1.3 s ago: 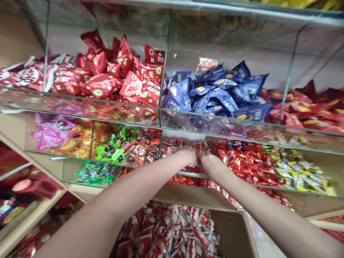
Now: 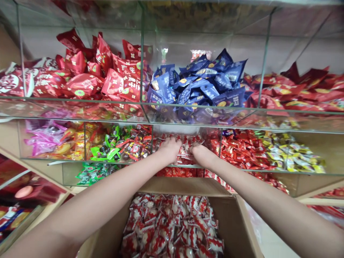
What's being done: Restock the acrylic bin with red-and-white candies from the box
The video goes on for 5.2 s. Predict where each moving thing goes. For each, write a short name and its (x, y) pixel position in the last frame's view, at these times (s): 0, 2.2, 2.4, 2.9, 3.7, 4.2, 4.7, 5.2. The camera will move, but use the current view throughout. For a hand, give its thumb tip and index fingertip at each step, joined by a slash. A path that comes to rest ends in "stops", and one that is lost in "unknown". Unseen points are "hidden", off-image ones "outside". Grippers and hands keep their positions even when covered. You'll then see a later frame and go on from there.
red-and-white wrapped candy: hidden hidden hidden (184, 218) (185, 208) (187, 209) (201, 209) (205, 210)
left hand: (177, 164)/(180, 146) outside (172, 244)/(176, 233) (188, 231)/(186, 207) (175, 199)/(181, 190) (189, 216)/(183, 190) (196, 216)/(186, 220) (170, 150)/(174, 148)
right hand: (192, 155)/(191, 156) (193, 232)/(185, 228) (196, 238)/(187, 232) (192, 215)/(187, 207) (199, 225)/(194, 215) (198, 215)/(196, 209) (206, 219)/(212, 195) (217, 215)/(218, 197)

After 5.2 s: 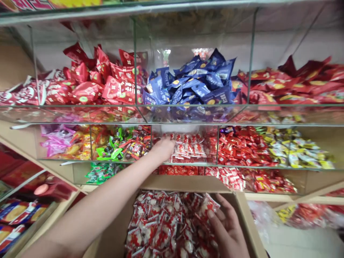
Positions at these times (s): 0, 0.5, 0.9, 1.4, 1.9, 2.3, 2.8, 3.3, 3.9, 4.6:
red-and-white wrapped candy: (207, 207) (211, 213) (213, 217) (211, 218) hidden hidden hidden hidden hidden hidden
left hand: (173, 150)/(177, 148) (176, 153)/(174, 152) (183, 153)/(183, 147) (201, 158)/(207, 154) (194, 159)/(199, 154) (193, 160)/(201, 154) (194, 160)/(197, 156) (194, 156)/(196, 156) (194, 156)/(197, 156) (184, 142)/(181, 137)
right hand: (218, 212)/(221, 195) (215, 220)/(218, 203) (218, 224)/(218, 206) (217, 229)/(218, 208) (203, 145)/(200, 141) (200, 147)/(203, 146) (202, 151)/(204, 153) (203, 153)/(205, 156) (203, 150)/(206, 153) (204, 152)/(203, 153)

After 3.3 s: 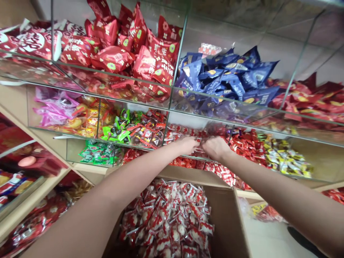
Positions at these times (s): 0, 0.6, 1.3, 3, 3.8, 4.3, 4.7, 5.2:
red-and-white wrapped candy: hidden hidden hidden hidden hidden (183, 214) (188, 201) (189, 197)
left hand: (196, 148)/(197, 149) (196, 148)/(198, 149) (188, 134)/(186, 128) (181, 145)/(179, 141) unknown
right hand: (207, 146)/(206, 149) (207, 144)/(208, 147) (208, 145)/(205, 147) (192, 143)/(189, 144) (175, 243)/(168, 238) (182, 225)/(179, 203) (197, 204)/(193, 193) (199, 196)/(199, 197)

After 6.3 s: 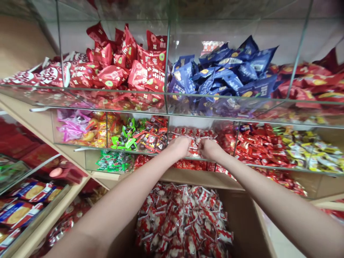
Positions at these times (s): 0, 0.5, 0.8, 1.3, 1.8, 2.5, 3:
left hand: (191, 156)/(188, 149) (190, 157)/(188, 150) (194, 157)/(192, 155) (175, 250)/(177, 245) (176, 238)/(179, 228) (199, 200)/(196, 194) (194, 198)/(192, 200)
right hand: (200, 152)/(199, 151) (208, 143)/(209, 144) (211, 145)/(210, 145) unknown

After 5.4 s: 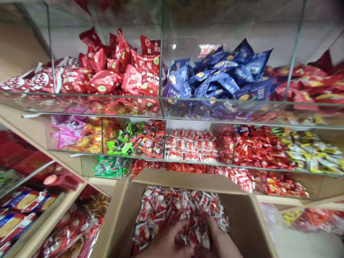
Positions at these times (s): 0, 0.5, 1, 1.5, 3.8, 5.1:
red-and-white wrapped candy: hidden (196, 205) (196, 204) (194, 209) (186, 138) hidden
left hand: (191, 253)/(193, 228) (195, 207)/(196, 198) (191, 197)/(195, 198) (192, 198)/(189, 186) unknown
right hand: (207, 250)/(193, 216) (207, 216)/(204, 205) (205, 213)/(205, 213) (208, 226)/(202, 218) (185, 138)/(188, 133) (177, 137)/(177, 142)

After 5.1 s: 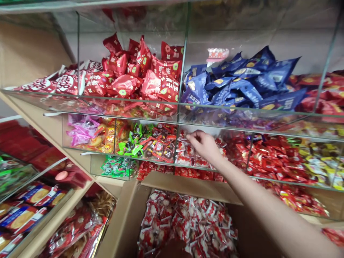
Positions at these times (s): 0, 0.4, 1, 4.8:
red-and-white wrapped candy: hidden hidden (188, 247) (199, 134)

